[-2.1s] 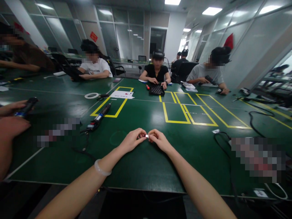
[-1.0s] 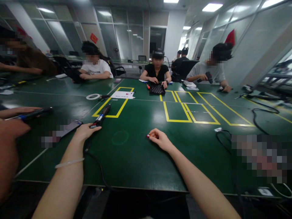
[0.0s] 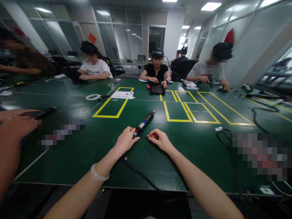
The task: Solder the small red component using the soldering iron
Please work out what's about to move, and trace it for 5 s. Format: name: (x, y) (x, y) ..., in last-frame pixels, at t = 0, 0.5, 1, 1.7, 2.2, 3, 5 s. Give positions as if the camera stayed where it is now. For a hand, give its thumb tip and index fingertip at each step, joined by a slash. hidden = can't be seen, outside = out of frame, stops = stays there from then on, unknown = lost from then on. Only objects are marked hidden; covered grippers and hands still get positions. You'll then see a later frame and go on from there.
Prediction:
black corded soldering tool with blue label: (142, 125) (151, 128) (151, 128) (130, 126) (103, 120) stops
small red component: (148, 136) (146, 137) (147, 136) hidden hidden (134, 130) (150, 134)
left hand: (139, 137)/(136, 131) (145, 140)/(145, 132) (148, 139)/(144, 132) (126, 135)/(122, 128) (102, 128)/(96, 127) (137, 123)/(139, 124) (108, 127)/(103, 120)

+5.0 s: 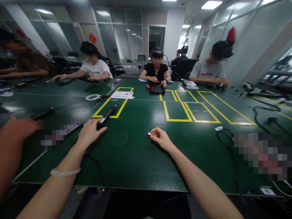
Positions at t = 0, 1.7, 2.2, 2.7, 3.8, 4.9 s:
black corded soldering tool with blue label: (104, 119) hidden (124, 122) (149, 128) (142, 126) (103, 120)
right hand: (150, 136)/(151, 134) (154, 131)/(155, 130) (148, 137)/(150, 135) (148, 139)/(149, 138) (152, 135)/(150, 133) (151, 137)/(149, 137)

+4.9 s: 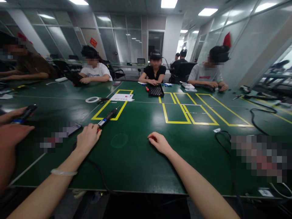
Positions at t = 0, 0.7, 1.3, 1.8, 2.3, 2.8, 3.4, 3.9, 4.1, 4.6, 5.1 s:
small red component: hidden hidden hidden (142, 133) (148, 136) stops
left hand: (102, 131)/(99, 129) (101, 128)/(97, 129) (98, 124)/(97, 125) (143, 129)/(144, 131) (147, 139)/(148, 134) (149, 141)/(148, 138) (147, 138)/(149, 136) stops

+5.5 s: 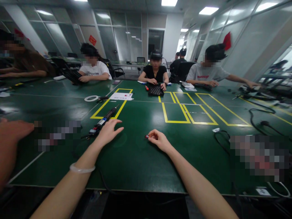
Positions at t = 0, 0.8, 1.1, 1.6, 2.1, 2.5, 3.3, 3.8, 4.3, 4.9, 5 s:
black corded soldering tool with blue label: (102, 122) (105, 122) (117, 124) (145, 128) (148, 129) (147, 129) (105, 122) (102, 122) stops
left hand: (122, 128)/(121, 123) (103, 133)/(98, 128) (115, 136)/(112, 130) (142, 143)/(140, 136) (145, 143)/(143, 133) (146, 138)/(141, 126) (104, 130)/(96, 124) (101, 129)/(98, 129) (131, 126)/(133, 126) (147, 139)/(147, 137) (147, 139)/(146, 137)

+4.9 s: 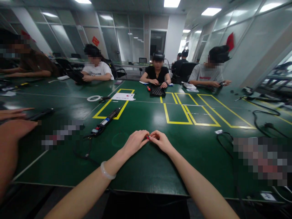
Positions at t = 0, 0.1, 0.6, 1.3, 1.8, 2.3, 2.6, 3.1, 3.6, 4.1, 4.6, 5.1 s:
black corded soldering tool with blue label: (105, 122) (105, 122) (105, 122) (105, 122) (105, 122) (104, 123) (106, 122) (125, 124) (148, 128) (150, 129) (148, 128) (119, 126)
left hand: (149, 140)/(149, 137) (149, 140)/(149, 138) (149, 139)/(149, 137) (147, 140)/(150, 135) (129, 134)/(131, 129) (98, 134)/(93, 130) (102, 134)/(98, 130) (122, 136)/(119, 130) (142, 142)/(141, 137) (147, 142)/(143, 129) (146, 138)/(141, 126) (118, 134)/(112, 126)

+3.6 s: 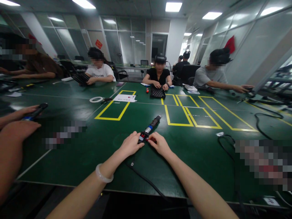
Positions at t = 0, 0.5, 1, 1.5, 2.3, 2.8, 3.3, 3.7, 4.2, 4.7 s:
black corded soldering tool with blue label: (149, 130) (151, 130) (149, 129) (121, 127) (104, 124) stops
small red component: (147, 139) (146, 139) hidden hidden hidden hidden (150, 136) (150, 139) (153, 141) (152, 138)
left hand: (143, 143)/(142, 138) (148, 143)/(144, 131) (147, 139)/(142, 128) (120, 135)/(114, 127) (104, 132)/(100, 130) (131, 128)/(131, 130) (150, 139)/(150, 137) (153, 143)/(150, 142) (152, 141)/(154, 139) (150, 138)/(152, 137)
right hand: (149, 141)/(149, 141) (148, 140)/(147, 142) (153, 138)/(151, 139) (153, 139)/(151, 140) (153, 139)/(151, 140) (152, 139)/(150, 140) (152, 137)/(153, 136) (151, 139)/(150, 137) (153, 138)/(154, 137) (153, 137)/(154, 138)

